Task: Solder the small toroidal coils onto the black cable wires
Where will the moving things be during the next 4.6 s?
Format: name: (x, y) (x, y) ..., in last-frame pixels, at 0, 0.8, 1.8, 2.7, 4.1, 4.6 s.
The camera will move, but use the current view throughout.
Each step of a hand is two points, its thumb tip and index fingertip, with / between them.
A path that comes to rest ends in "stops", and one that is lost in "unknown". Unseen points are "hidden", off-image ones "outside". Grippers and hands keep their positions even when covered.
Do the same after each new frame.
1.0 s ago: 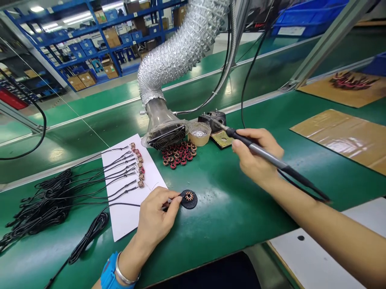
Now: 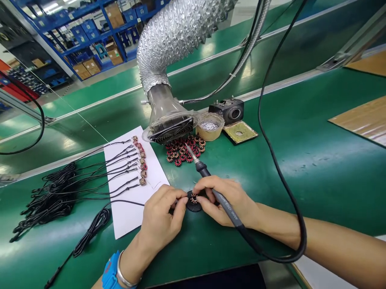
grey soldering iron: (222, 201) (217, 201) (217, 198) (215, 202) (214, 209) (211, 207)
bundled black cable: (93, 229) (98, 226) (104, 224) (102, 224) (89, 233) (89, 233)
thin silver solder wire: (103, 137) (106, 137) (111, 137) (108, 136) (99, 134) (106, 123)
left hand: (184, 198)/(188, 197) (184, 202)/(189, 200) (193, 201)/(196, 200) (190, 200)/(191, 202) (182, 202)/(184, 208) (184, 206)/(185, 209)
right hand: (202, 196)/(196, 192) (200, 197)/(193, 193) (208, 197)/(194, 188) (202, 198)/(191, 192) (197, 202)/(188, 202) (196, 199)/(185, 200)

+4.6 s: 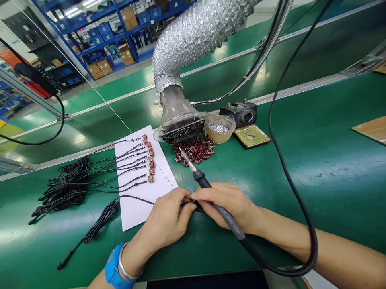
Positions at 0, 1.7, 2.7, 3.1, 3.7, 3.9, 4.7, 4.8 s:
grey soldering iron: (220, 207) (300, 219) (223, 193) (222, 194) (226, 198) (227, 201) (240, 204) (267, 209)
bundled black cable: (102, 220) (110, 222) (111, 222) (113, 220) stops
thin silver solder wire: (121, 120) (122, 134) (121, 138) (123, 139) (122, 139) (122, 140) (126, 137) (126, 137)
left hand: (191, 204)/(192, 207) (193, 202)/(197, 207) (195, 196)/(194, 206) (196, 197)/(194, 206) (198, 198)/(196, 209) (197, 200)/(196, 209) (200, 196)/(197, 206) (201, 197)/(197, 207)
right hand: (204, 198)/(193, 198) (264, 208)/(252, 192) (201, 190)/(194, 185) (202, 193)/(192, 186) (204, 196)/(194, 189) (207, 197)/(194, 191) (215, 194)/(200, 189) (229, 192)/(213, 180)

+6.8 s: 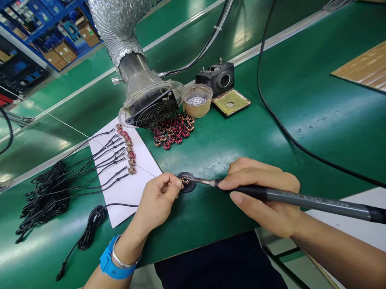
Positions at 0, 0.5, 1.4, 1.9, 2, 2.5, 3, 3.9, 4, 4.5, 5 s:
grey soldering iron: (283, 197) (285, 194) (250, 117) (211, 187) (209, 185) (202, 176) (199, 181) (209, 194) (210, 192) (210, 185) (207, 185)
small copper toroidal coil: (185, 181) (185, 181) (184, 180) (182, 181) (182, 182) (185, 184) (173, 190) (178, 198) (177, 198) (181, 194) (176, 198)
bundled black cable: (92, 226) (92, 227) (84, 227) (83, 229) (82, 229) (66, 241) (67, 240) (71, 238) (71, 238) (70, 237) (67, 239)
thin silver solder wire: (87, 136) (87, 136) (71, 133) (72, 129) (71, 126) (41, 116) (42, 112) (58, 119) (58, 118) (57, 120) (55, 122)
left hand: (181, 180)/(180, 191) (181, 181)/(181, 191) (181, 191)/(177, 180) (184, 191)/(181, 179) (184, 191)/(182, 180) (170, 193)/(175, 192) (165, 196)/(171, 194) (174, 202)/(182, 201) (174, 201)/(181, 199) (170, 199)/(174, 199) (170, 206)/(174, 207)
right hand: (233, 191)/(221, 190) (233, 190)/(222, 187) (222, 112)/(216, 97) (193, 186)/(185, 184) (191, 183)/(186, 184) (190, 189)/(176, 173) (178, 189)/(173, 186) (183, 192)/(173, 199) (180, 190)/(171, 194) (194, 198)/(171, 185) (187, 198)/(172, 186)

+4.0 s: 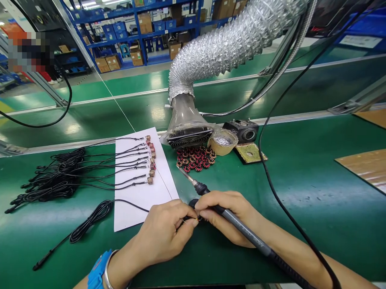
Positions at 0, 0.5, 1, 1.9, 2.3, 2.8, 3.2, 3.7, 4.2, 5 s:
grey soldering iron: (236, 222) (234, 216) (229, 216) (226, 216) (224, 212) (225, 218) (230, 215) (235, 211) (237, 214) (240, 216)
small copper toroidal coil: (203, 218) (203, 216) (200, 218) (202, 218) (207, 212) (207, 214) (211, 215) (213, 208) stops
left hand: (192, 221)/(198, 222) (189, 217)/(193, 219) (190, 224)/(194, 226) (187, 222)/(191, 224) (187, 220)/(192, 223) (188, 222)/(193, 224) (193, 214)/(195, 219) (193, 216)/(197, 211) (193, 216)/(197, 210) (193, 215)/(196, 215)
right hand: (203, 211)/(198, 212) (212, 224)/(198, 204) (207, 222)/(201, 205) (209, 229)/(195, 204) (202, 218)/(194, 200) (202, 218)/(189, 200) (209, 224)/(190, 200) (206, 214)/(195, 193) (204, 213)/(199, 198) (207, 214)/(202, 201)

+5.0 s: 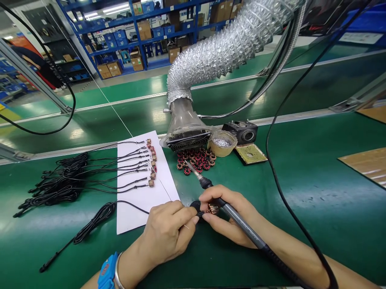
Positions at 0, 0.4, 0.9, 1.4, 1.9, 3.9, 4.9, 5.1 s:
grey soldering iron: (236, 217) (231, 219) (205, 213) (151, 179) (155, 175) (252, 144) stops
small copper toroidal coil: (213, 209) hidden hidden hidden hidden (146, 175) hidden hidden
bundled black cable: (96, 222) (85, 230) (63, 228) (56, 188) (44, 194) hidden hidden hidden
thin silver solder wire: (123, 123) (109, 121) (32, 152) (97, 82) stops
left hand: (193, 217)/(196, 217) (168, 215)/(172, 208) (55, 233)/(59, 223) (56, 178)/(58, 172) (30, 190)/(42, 183) (127, 189)/(132, 188) (129, 180)/(135, 180) (131, 180)/(136, 180)
right hand: (207, 215)/(201, 202) (207, 213)/(201, 212) (184, 205)/(177, 204) (147, 175)/(137, 172) (149, 176)/(138, 170) unknown

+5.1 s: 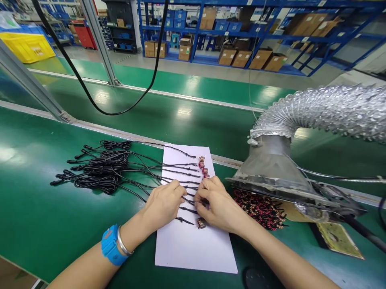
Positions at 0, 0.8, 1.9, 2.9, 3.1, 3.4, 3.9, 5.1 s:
left hand: (179, 197)/(183, 198) (184, 200)/(186, 197) (168, 182)/(171, 179) (160, 181)/(161, 180) (155, 177)/(158, 178) (148, 168)/(151, 171) outside (174, 208)/(174, 213)
right hand: (199, 202)/(198, 206) (199, 202)/(199, 206) (192, 161)/(195, 161) unknown

